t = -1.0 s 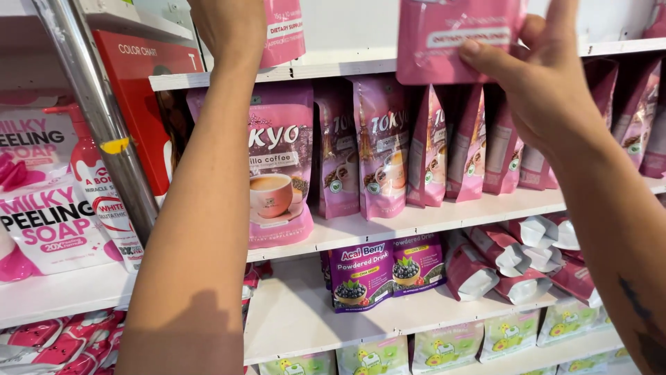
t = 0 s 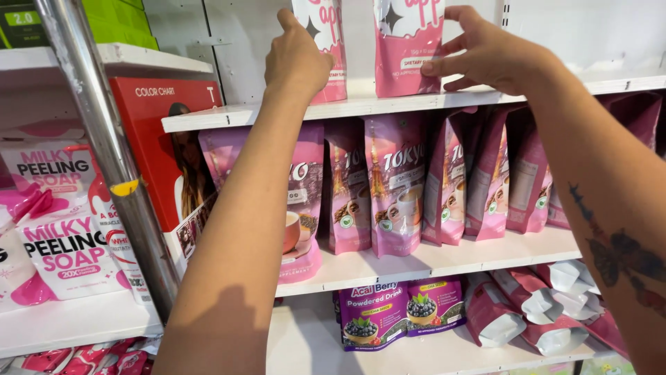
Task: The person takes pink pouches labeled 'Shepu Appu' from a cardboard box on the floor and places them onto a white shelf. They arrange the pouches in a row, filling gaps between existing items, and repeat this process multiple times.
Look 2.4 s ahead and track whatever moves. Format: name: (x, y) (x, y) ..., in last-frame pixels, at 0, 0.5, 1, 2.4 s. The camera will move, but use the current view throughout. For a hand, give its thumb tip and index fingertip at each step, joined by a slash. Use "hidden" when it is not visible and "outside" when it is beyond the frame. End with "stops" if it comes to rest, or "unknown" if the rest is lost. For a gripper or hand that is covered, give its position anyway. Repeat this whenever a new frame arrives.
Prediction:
pink and white Shepu Appu pouch: (325, 36) (341, 30) (333, 34) (338, 29)
pink and white Shepu Appu pouch: (409, 31) (412, 20) (416, 30) (380, 26)
left hand: (328, 60)/(284, 17) (342, 77)/(305, 37) (339, 75)/(309, 51) (336, 67)/(328, 62)
right hand: (427, 71)/(444, 11) (384, 88)/outside (395, 87)/(422, 16) (373, 92)/(358, 50)

